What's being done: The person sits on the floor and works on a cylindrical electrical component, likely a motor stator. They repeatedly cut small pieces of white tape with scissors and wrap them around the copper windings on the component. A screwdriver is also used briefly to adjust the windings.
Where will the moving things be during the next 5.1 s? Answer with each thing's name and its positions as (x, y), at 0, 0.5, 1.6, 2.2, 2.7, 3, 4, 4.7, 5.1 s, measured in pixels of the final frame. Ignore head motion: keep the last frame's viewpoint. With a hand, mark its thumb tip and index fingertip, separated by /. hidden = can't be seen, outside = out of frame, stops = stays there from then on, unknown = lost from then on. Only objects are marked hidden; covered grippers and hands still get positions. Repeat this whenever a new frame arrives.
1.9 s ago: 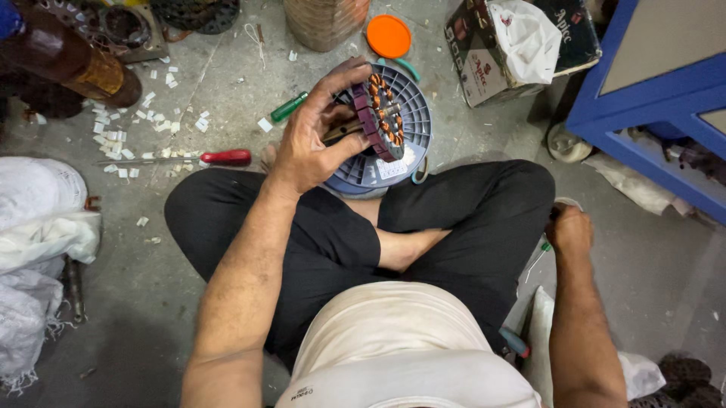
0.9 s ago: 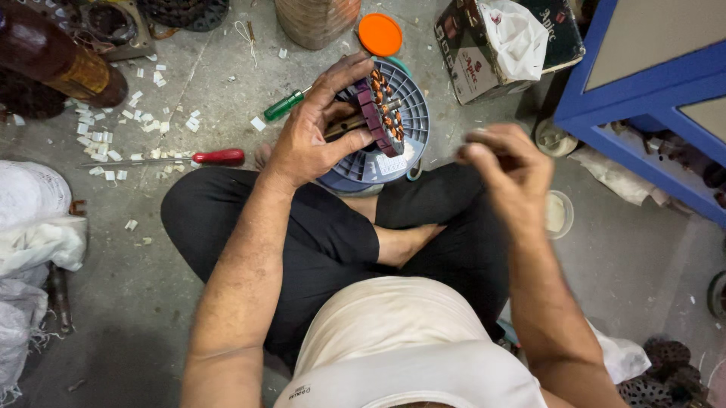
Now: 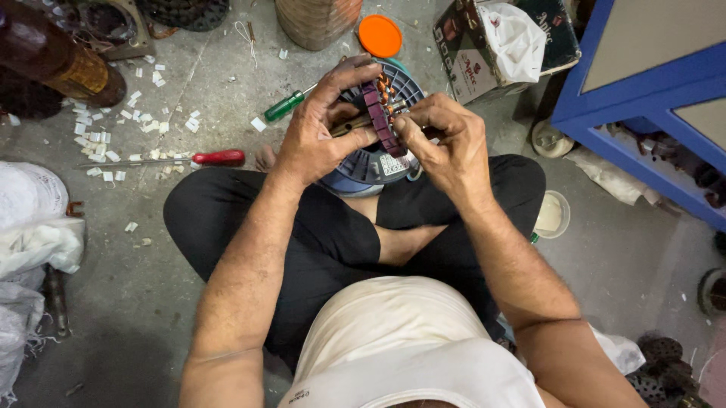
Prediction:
blue-handled scissors: (414, 173) (414, 173) (414, 173) (405, 163) (455, 186) (440, 205) (431, 183) (412, 177) (412, 177)
small white insulation piece: (397, 117) (390, 104) (413, 198) (416, 197) (438, 165) (445, 158) (434, 186) (418, 193) (413, 193)
left hand: (379, 139)/(375, 73) (369, 128)/(373, 73) (407, 204)/(410, 188) (416, 199)/(416, 186) (437, 169)/(434, 155) (446, 161)/(444, 150) (430, 190)/(439, 172) (413, 197)/(412, 177) (408, 199)/(408, 187)
right hand: (398, 123)/(403, 123) (394, 105)/(403, 121) (425, 205)/(425, 191) (395, 153)/(419, 133) (448, 235)/(445, 176) (439, 262)/(439, 201) (419, 203)/(435, 170) (434, 199)/(434, 179) (420, 198)/(421, 188)

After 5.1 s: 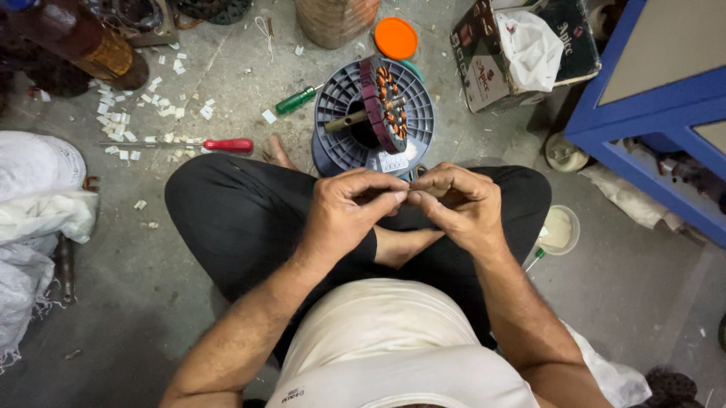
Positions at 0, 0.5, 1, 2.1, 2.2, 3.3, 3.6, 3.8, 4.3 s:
small white insulation piece: (407, 190) (412, 196) (417, 200) (403, 191) (403, 193) (396, 121) (395, 118) (395, 115) (389, 116)
left hand: (401, 195)/(401, 183) (405, 200)/(405, 190) (412, 204)/(414, 191) (398, 195)/(399, 187) (398, 197)/(398, 187) (365, 129)/(364, 61) (373, 133)/(370, 64) (377, 134)/(372, 66) (372, 124)/(373, 67)
right hand: (414, 196)/(415, 186) (420, 204)/(424, 189) (424, 206)/(426, 190) (415, 199)/(416, 186) (413, 201)/(415, 189) (406, 134)/(408, 117) (404, 130)/(409, 117) (402, 129)/(407, 119) (397, 139)/(396, 118)

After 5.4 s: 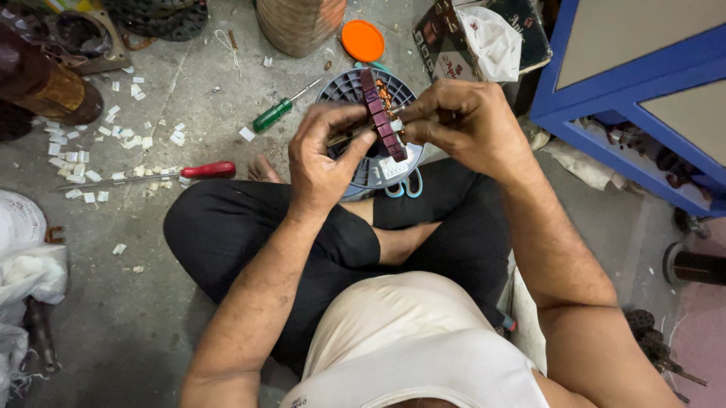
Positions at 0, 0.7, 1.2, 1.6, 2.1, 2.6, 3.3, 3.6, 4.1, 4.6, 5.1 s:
small white insulation piece: hidden hidden hidden hidden hidden hidden (527, 166) (410, 133) (398, 124) (393, 114) (407, 117)
left hand: (373, 134)/(361, 106) (374, 135)/(368, 125) (370, 131)/(358, 114) (388, 172)/(358, 62) (402, 171)/(388, 78) (381, 158)/(380, 79) (379, 151)/(381, 86) (379, 151)/(382, 85) (381, 149)/(382, 86) (375, 135)/(379, 81) (371, 132)/(371, 78)
right hand: (408, 132)/(407, 117) (400, 133)/(402, 118) (412, 131)/(411, 85) (531, 197)/(535, 192) (505, 201)/(506, 193) (511, 202)/(518, 194) (534, 165)/(532, 154) (416, 141)/(417, 128) (400, 130)/(404, 128) (397, 118)/(406, 130) (412, 120)/(408, 123)

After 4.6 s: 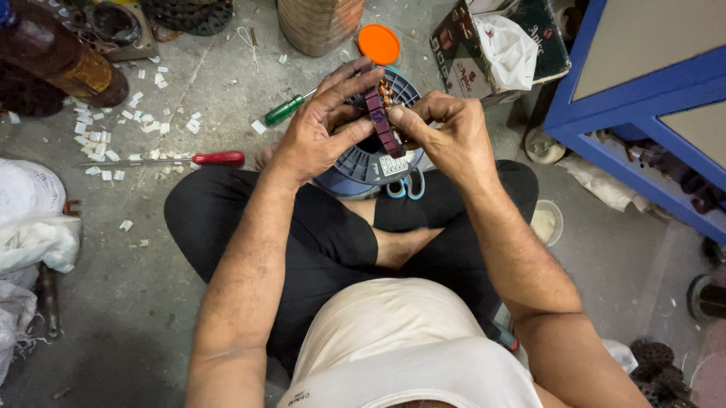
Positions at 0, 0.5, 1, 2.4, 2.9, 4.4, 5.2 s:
blue-handled scissors: (406, 184) (406, 184) (406, 184) hidden (436, 175) (424, 179) (414, 176)
small white insulation piece: (392, 109) (406, 113) (411, 214) (435, 167) (442, 157) (425, 182) (427, 191)
left hand: (373, 128)/(378, 75) (369, 125)/(370, 70) (407, 214)/(407, 204) (425, 173)/(430, 154) (442, 159)/(438, 145) (423, 184)/(427, 164) (421, 195)/(419, 183)
right hand: (396, 112)/(405, 126) (411, 116)/(407, 120) (418, 216)/(423, 192) (389, 150)/(403, 138) (431, 213)/(427, 167) (412, 205)/(428, 171) (429, 200)/(429, 185)

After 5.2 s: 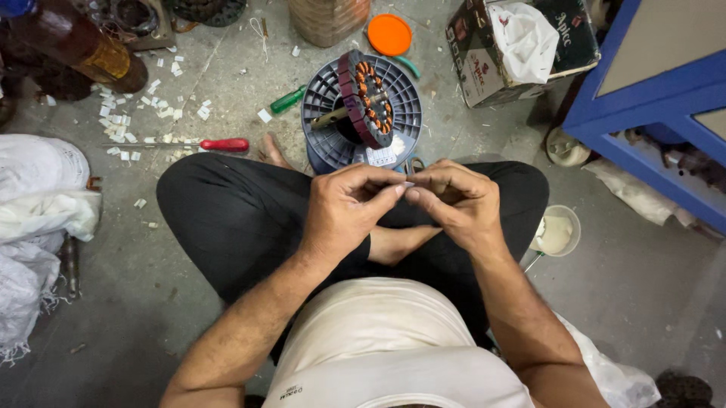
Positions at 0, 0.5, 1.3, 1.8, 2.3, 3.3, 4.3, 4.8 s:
small white insulation piece: (407, 185) (390, 191) (398, 188) (398, 192) (391, 194) (386, 130) (378, 115) (372, 113)
left hand: (399, 188)/(398, 176) (388, 195)/(390, 184) (394, 193)/(393, 181) (390, 199)/(390, 186) (385, 197)/(385, 187) (348, 141)/(350, 121) (362, 130)/(349, 60) (360, 124)/(350, 59)
right hand: (411, 194)/(411, 179) (401, 198)/(404, 187) (406, 195)/(408, 181) (404, 194)/(411, 183) (403, 202)/(400, 187) (389, 144)/(393, 125) (382, 128)/(389, 120) (382, 136)/(379, 120)

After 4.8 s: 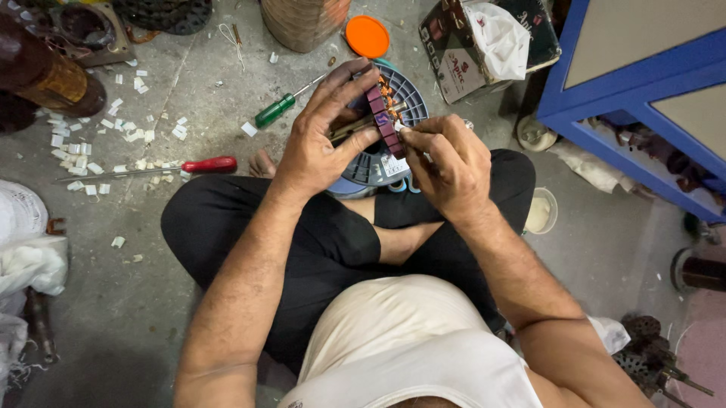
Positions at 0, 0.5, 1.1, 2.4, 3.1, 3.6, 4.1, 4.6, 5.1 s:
left hand: (383, 137)/(378, 74) (381, 135)/(376, 77) (380, 136)/(375, 79) (378, 137)/(367, 127) (377, 133)/(365, 125) (368, 135)/(347, 98) (413, 167)/(370, 54) (424, 165)/(417, 49) (413, 173)/(409, 55)
right hand: (407, 147)/(410, 133) (403, 144)/(407, 128) (405, 141)/(407, 125) (405, 130)/(405, 117) (403, 131)/(406, 101) (454, 142)/(459, 127) (518, 200)/(517, 193) (510, 213)/(508, 207) (507, 198)/(509, 198)

